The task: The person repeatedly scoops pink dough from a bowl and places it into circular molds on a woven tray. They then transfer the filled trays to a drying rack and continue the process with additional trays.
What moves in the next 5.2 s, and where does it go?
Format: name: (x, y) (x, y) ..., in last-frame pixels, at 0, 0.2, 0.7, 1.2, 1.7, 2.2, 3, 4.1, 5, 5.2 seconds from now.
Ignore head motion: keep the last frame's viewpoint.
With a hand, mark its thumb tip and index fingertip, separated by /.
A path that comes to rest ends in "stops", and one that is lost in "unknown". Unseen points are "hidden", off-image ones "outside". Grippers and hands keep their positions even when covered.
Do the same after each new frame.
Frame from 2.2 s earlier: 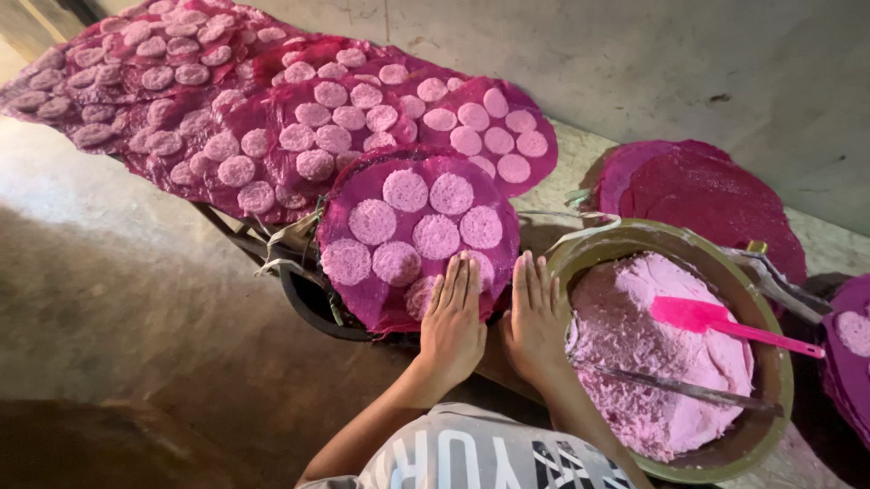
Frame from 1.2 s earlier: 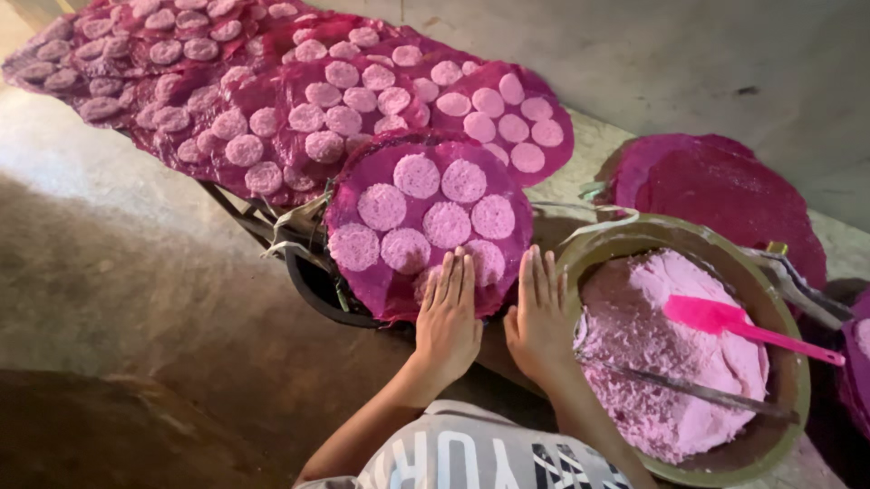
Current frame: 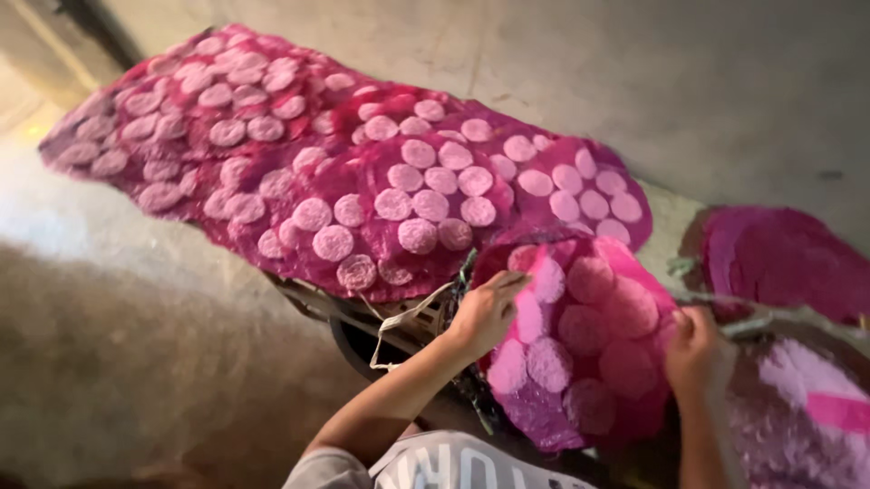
magenta mesh sheet with dough discs: (578, 340) (580, 313) (322, 165) (195, 154) stops
magenta mesh sheet with dough discs: hidden hidden (557, 265) (557, 265) (557, 265) (599, 369) (383, 125) (319, 124) stops
woven tray with thin green string: hidden hidden hidden hidden hidden hidden (544, 293) (566, 369) (824, 295) (824, 295)
small pink cup: hidden hidden hidden hidden hidden hidden hidden hidden (493, 329) (516, 358)
small dark purple cup: hidden hidden hidden hidden hidden hidden hidden hidden (636, 348) (573, 456)
small blue cup: hidden hidden hidden hidden hidden hidden hidden hidden (585, 453) (563, 459)
left hand: (508, 302)/(529, 279) (487, 268)/(507, 232) (175, 134)/(177, 96) (159, 142)/(150, 123) (502, 276)/(513, 259) (552, 284)/(552, 270) (263, 61)/(265, 55) (493, 294)/(501, 275) (494, 348)/(514, 296) (511, 380)/(542, 317)
right hand: (678, 307)/(683, 311) (669, 264)/(677, 271) (386, 88)/(389, 88) (350, 159)/(347, 142) (732, 431)/(752, 430) (686, 445)/(701, 454) (451, 85)/(457, 82) (651, 474)/(649, 463) (614, 353)/(642, 327) (550, 472)/(573, 426)

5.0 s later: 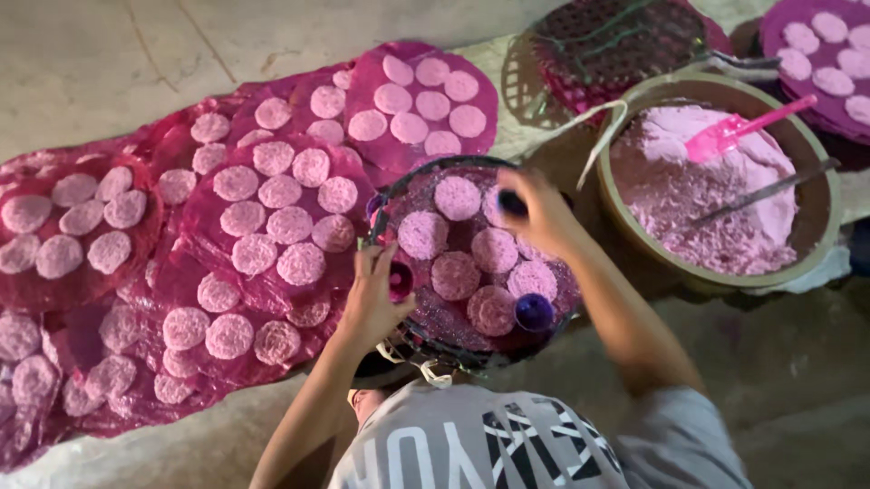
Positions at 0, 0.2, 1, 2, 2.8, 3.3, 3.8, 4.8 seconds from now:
magenta mesh sheet with dough discs: (478, 258) (478, 258) (478, 258) (467, 262) (84, 338) stops
dark open-weave tray: hidden hidden hidden hidden (409, 271) (409, 271) (487, 257) (572, 79)
small pink cup: (398, 281) (432, 290) hidden hidden (379, 238) (379, 238) (379, 238) (480, 352)
small dark purple cup: (513, 204) (528, 323) (609, 285) hidden hidden hidden hidden (608, 289)
small blue cup: (534, 312) (523, 331) (605, 292) hidden hidden hidden hidden hidden
small blue cup: hidden hidden hidden hidden hidden hidden (481, 363) (517, 349)
left hand: (410, 296)/(392, 241) (441, 310)/(423, 242) (459, 274)/(448, 233) (386, 209)/(381, 203) outside (332, 295)/(329, 274) (368, 256)/(363, 236) (479, 381)/(498, 340)
right hand: (501, 221)/(505, 184) (521, 348)/(512, 301) (589, 292)/(623, 263) (555, 261)/(562, 260) (200, 242)/(184, 224) (541, 295)/(561, 278) (604, 285)/(601, 270) (512, 373)/(504, 318)

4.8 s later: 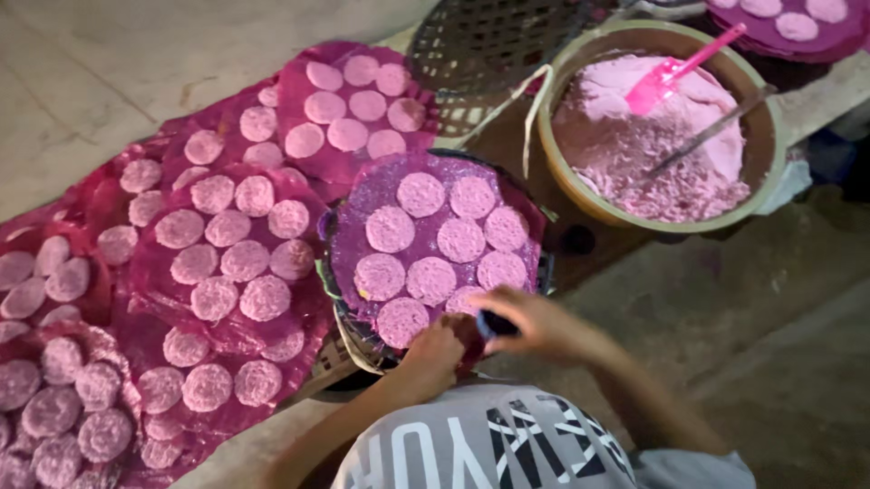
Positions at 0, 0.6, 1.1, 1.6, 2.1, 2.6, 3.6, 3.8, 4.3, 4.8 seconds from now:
magenta mesh sheet with dough discs: (435, 247) (435, 247) (435, 247) (435, 247) (427, 251) (436, 254) (335, 202) (195, 241) (58, 344) (58, 344)
black woven tray with green ribbon: hidden hidden hidden hidden hidden hidden (356, 291) (356, 291) (356, 291) (428, 280)
small blue cup: (495, 323) (567, 240) (568, 237) (574, 243) stops
left hand: (464, 364)/(475, 319) (492, 315)/(474, 266) (494, 319)/(495, 290) (349, 294)/(333, 273) (327, 261)/(312, 246) (330, 253)/(328, 252) (193, 258)/(182, 253) outside (167, 343)/(160, 327) (334, 272)/(321, 255)
right hand: (492, 349)/(473, 296) (566, 257)/(574, 219) (557, 247)/(578, 200) (556, 249)/(587, 215) (515, 218)/(518, 197) (519, 207)/(521, 203) (369, 143)/(378, 143) (168, 152)/(178, 145) (340, 210)/(338, 187) (531, 311)/(548, 299)

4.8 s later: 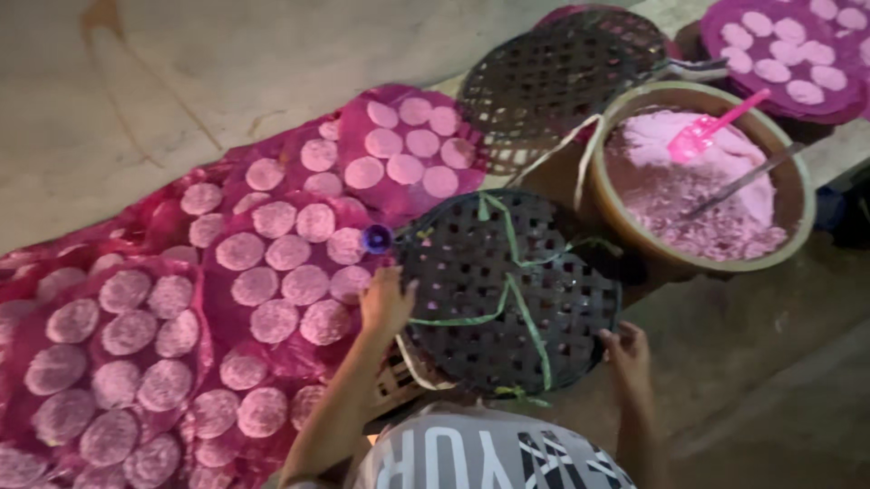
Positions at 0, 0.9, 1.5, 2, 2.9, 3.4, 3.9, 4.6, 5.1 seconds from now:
black woven tray with green ribbon: (507, 292) (572, 70) stops
magenta mesh sheet with dough discs: hidden (505, 289) (505, 289) (505, 289) (505, 289) (496, 294) (501, 286) (511, 281) (512, 260)
small blue cup: (377, 239) (376, 228) (413, 238) (558, 311) hidden hidden hidden hidden hidden
small dark purple cup: hidden (523, 210) (550, 346) (597, 310) hidden hidden hidden hidden hidden
small dark purple cup: hidden (538, 352) (544, 357) (584, 313) hidden hidden hidden hidden hidden
left hand: (414, 283)/(400, 267) (394, 228)/(372, 209) (412, 237)/(404, 231) (561, 306)/(566, 302) (419, 320)/(411, 305) (413, 271)/(403, 263) (413, 258)/(409, 255) (432, 264)/(424, 251) (428, 260)/(419, 246)
right hand: (604, 325)/(617, 313) (518, 189)/(531, 150) (545, 367)/(531, 341) (582, 329)/(584, 282) (618, 281)/(634, 252) (576, 266)/(579, 265) (569, 249)/(573, 245) (559, 240)/(564, 243) (554, 218)/(560, 222)

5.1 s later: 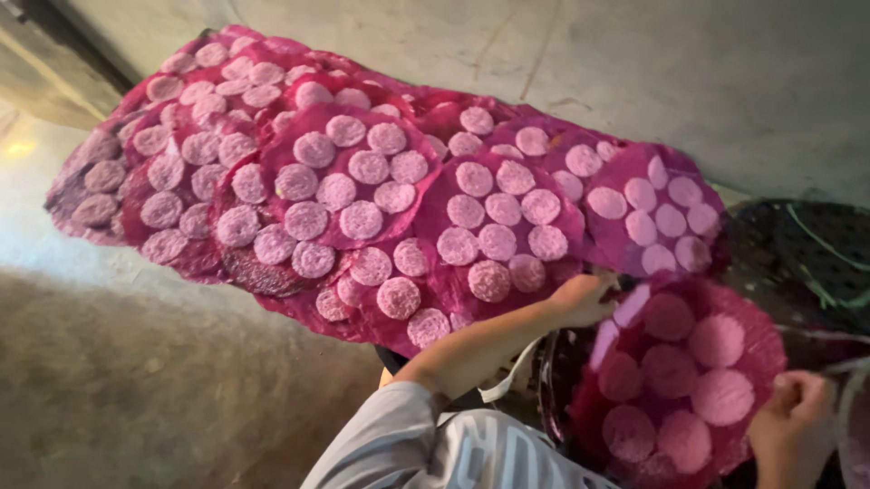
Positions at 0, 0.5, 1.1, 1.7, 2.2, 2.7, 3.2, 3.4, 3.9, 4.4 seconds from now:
magenta mesh sheet with dough discs: (680, 378) (386, 143) (393, 192) stops
black tightly woven tray: hidden hidden (630, 327) (647, 404) outside outside stops
small blue cup: hidden hidden hidden hidden (734, 349) (725, 331) outside (724, 488) outside outside
small clear pinkish cup: hidden hidden hidden hidden (602, 408) (607, 398) (680, 438) (732, 484) hidden hidden
left hand: (616, 305)/(617, 288) (284, 132)/(283, 121) (331, 181)/(340, 174) (577, 327)/(582, 311) (647, 327)/(651, 301) (598, 411)/(621, 384) (668, 454)/(702, 411) outside/(766, 456) (667, 405)/(685, 368) (617, 338)/(627, 317)
right hand: (783, 387)/(786, 396) (453, 63)/(456, 60) (494, 226)/(493, 214) outside outside (694, 332)/(733, 314) outside/(801, 479) outside/(775, 475) outside outside

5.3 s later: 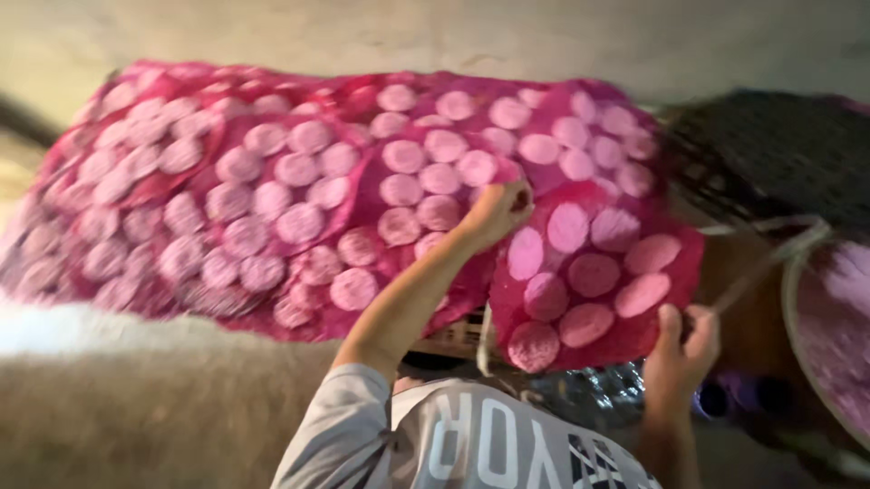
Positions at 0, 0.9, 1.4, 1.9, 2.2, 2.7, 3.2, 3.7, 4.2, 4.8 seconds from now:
magenta mesh sheet with dough discs: (591, 278) (236, 224) (236, 224) hidden hidden hidden hidden hidden hidden hidden
woven tray with white string handles: (598, 394) (598, 394) (598, 394) (654, 343) (667, 309) outside outside outside outside outside
left hand: (529, 208)/(524, 199) (108, 180)/(86, 171) (492, 287)/(499, 272) (543, 290)/(540, 279) (497, 274)/(495, 258) (743, 330)/(765, 294) outside outside outside outside
right hand: (665, 309)/(676, 314) (319, 233)/(319, 229) (650, 456)/(668, 459) (783, 440)/(798, 449) (805, 448)/(811, 450) outside outside outside outside outside

